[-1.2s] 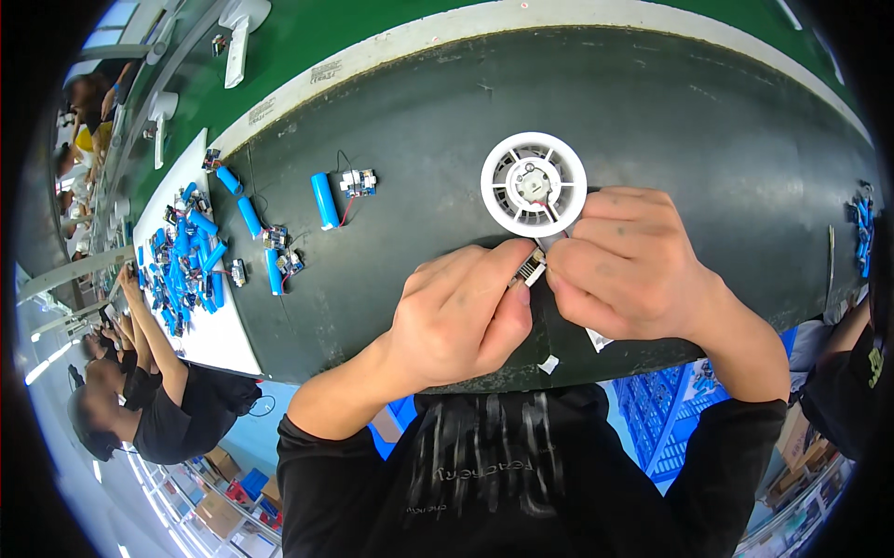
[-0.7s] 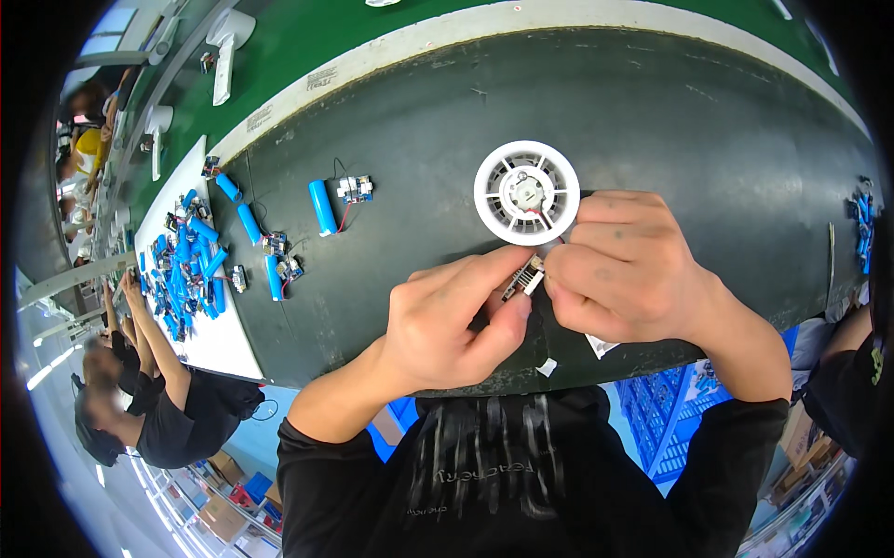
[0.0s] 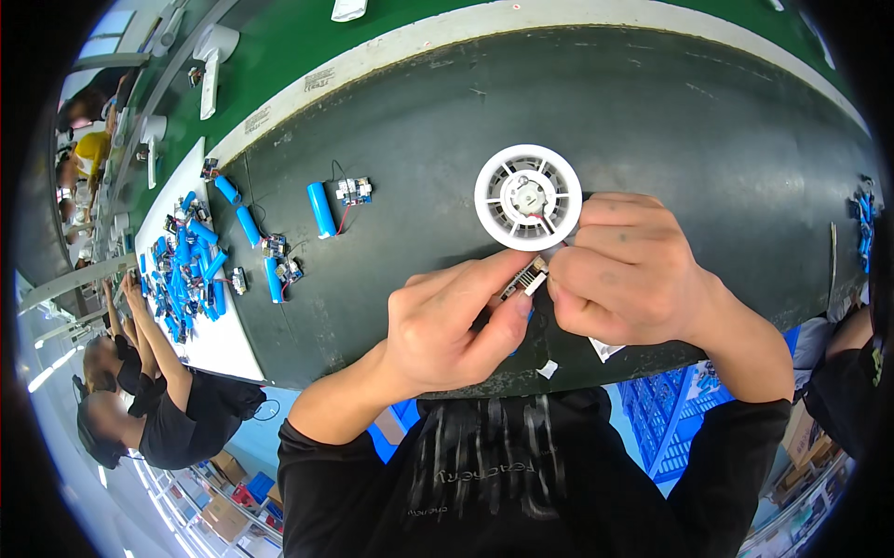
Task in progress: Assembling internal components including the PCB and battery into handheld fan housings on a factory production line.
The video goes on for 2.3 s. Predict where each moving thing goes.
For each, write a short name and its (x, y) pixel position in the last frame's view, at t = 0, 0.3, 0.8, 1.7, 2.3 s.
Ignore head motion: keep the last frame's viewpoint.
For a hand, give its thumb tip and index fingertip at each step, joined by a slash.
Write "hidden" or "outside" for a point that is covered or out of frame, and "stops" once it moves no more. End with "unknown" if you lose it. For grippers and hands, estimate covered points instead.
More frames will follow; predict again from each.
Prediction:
white handheld fan housing: (531, 204) (529, 206) (534, 216) (550, 229) (552, 228)
small circuit board assembly: (528, 279) (532, 281) (534, 297) (542, 317) (536, 325)
left hand: (516, 293)/(524, 248) (516, 296)/(524, 249) (519, 308)/(523, 268) (513, 328)/(528, 297) (514, 329)/(523, 301)
right hand: (575, 279)/(582, 277) (576, 279)/(581, 279) (571, 294)/(572, 280) (582, 320)/(586, 302) (576, 321)/(576, 298)

